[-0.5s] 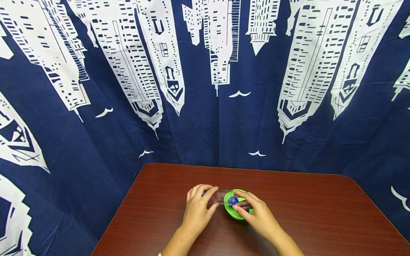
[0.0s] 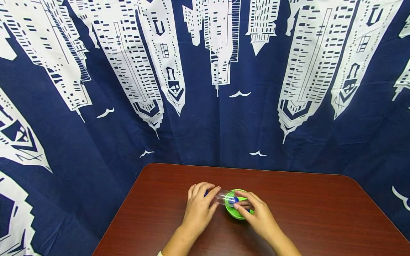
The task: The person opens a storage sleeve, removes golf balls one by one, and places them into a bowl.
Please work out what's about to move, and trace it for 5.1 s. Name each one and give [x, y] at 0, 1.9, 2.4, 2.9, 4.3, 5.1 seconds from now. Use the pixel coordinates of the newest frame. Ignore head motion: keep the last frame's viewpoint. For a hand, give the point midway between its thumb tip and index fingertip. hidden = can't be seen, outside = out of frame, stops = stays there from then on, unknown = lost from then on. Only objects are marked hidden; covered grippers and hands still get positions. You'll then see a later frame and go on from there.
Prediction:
clear plastic storage sleeve: [219, 197] hidden [215, 197] [214, 197] [211, 201] hidden
blue golf ball: [208, 193] [234, 202] [234, 201] [236, 198] [234, 207] hidden

